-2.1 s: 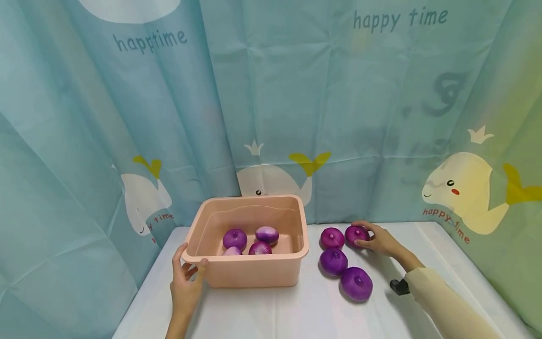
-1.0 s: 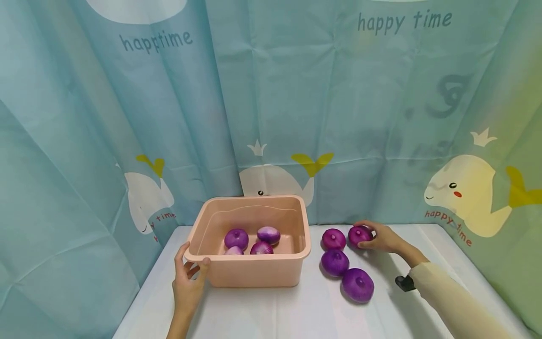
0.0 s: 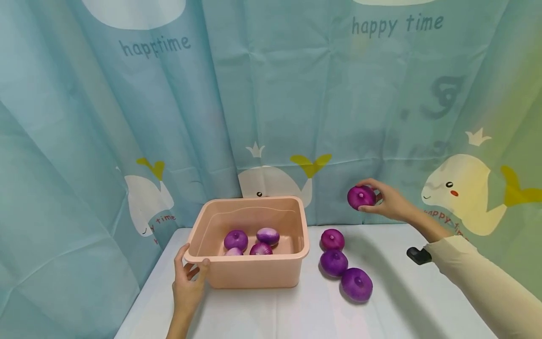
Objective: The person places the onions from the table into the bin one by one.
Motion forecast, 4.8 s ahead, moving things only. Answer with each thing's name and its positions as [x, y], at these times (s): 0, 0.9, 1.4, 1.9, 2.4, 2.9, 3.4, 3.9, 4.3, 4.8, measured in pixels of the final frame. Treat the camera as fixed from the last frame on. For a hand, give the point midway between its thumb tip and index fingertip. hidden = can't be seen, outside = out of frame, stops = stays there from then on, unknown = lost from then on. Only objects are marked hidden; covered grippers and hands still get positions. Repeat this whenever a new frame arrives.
magenta onion: [361, 197] [351, 188] [323, 188] [284, 193] [263, 208] [259, 211] [256, 241] stops
right hand: [358, 199] [348, 190] [320, 191] [279, 197] [259, 214] [256, 217] [254, 210] [269, 205] [294, 207] [322, 212]

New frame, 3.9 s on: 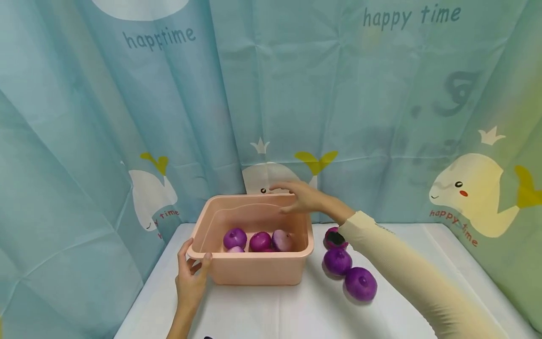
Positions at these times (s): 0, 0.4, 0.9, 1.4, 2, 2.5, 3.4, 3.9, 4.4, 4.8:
magenta onion: [333, 238] [333, 238] [333, 238] [333, 238] [333, 238] [336, 235] [337, 236] [337, 237] [344, 225] [347, 211]
right hand: [274, 202] [298, 205] [328, 210] [332, 218] [335, 234] [335, 238] [336, 238] [335, 238] [341, 227] [343, 211]

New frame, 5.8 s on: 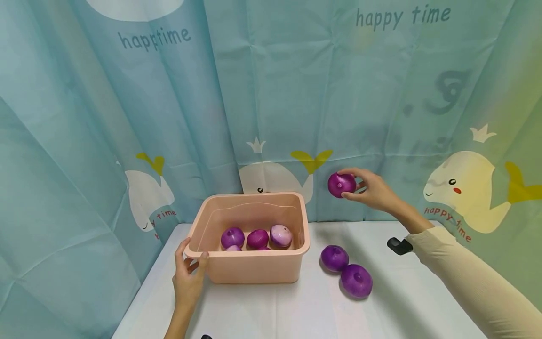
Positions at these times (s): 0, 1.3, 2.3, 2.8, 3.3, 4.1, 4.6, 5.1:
magenta onion: [341, 185] [272, 201] [258, 209] [269, 242] stops
right hand: [341, 186] [267, 205] [253, 211] [254, 208] [267, 208] [322, 226] [342, 240] [353, 271]

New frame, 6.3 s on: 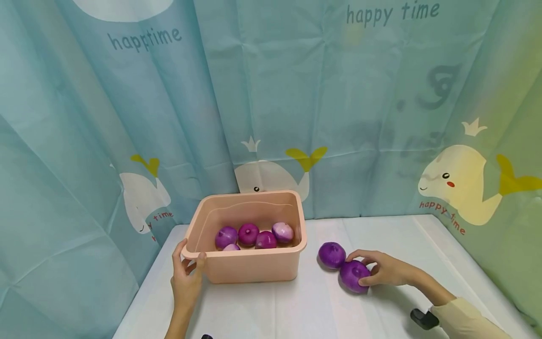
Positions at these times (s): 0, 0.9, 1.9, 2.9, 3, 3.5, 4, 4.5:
large purple onion: [355, 276] [364, 219] [359, 190] [313, 180] [307, 181] [276, 188] [256, 204] [255, 207]
right hand: [355, 274] [363, 220] [358, 190] [309, 180] [303, 181] [271, 188] [250, 205] [248, 208]

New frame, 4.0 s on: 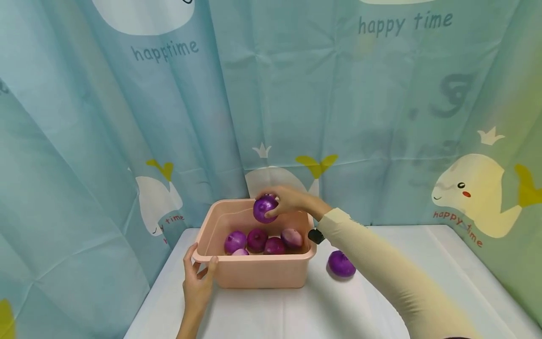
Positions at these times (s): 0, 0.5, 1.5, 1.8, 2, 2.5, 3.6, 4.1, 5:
large purple onion: [266, 209] [265, 212] [265, 227] stops
purple onion: [341, 265] [341, 265] [341, 265] [341, 265] [341, 265] [341, 265] [341, 263] [341, 263] [341, 212]
right hand: [260, 210] [258, 213] [282, 197] [304, 200] [316, 203] [329, 212] [340, 264] [340, 265] [340, 215]

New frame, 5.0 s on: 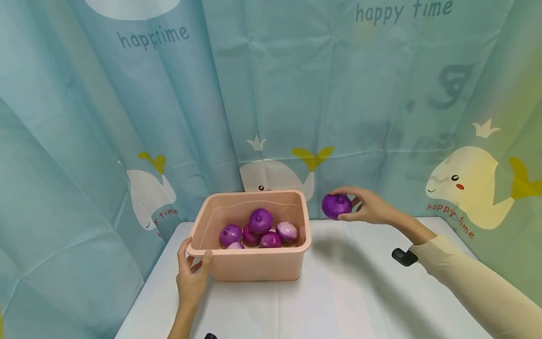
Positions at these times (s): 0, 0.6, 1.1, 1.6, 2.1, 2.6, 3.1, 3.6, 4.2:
purple onion: [336, 205] [328, 190] [280, 190] [251, 203] [251, 207] [250, 212] [245, 241] stops
right hand: [335, 208] [326, 193] [276, 193] [247, 207] [247, 211] [245, 214] [245, 207] [288, 201] [352, 201]

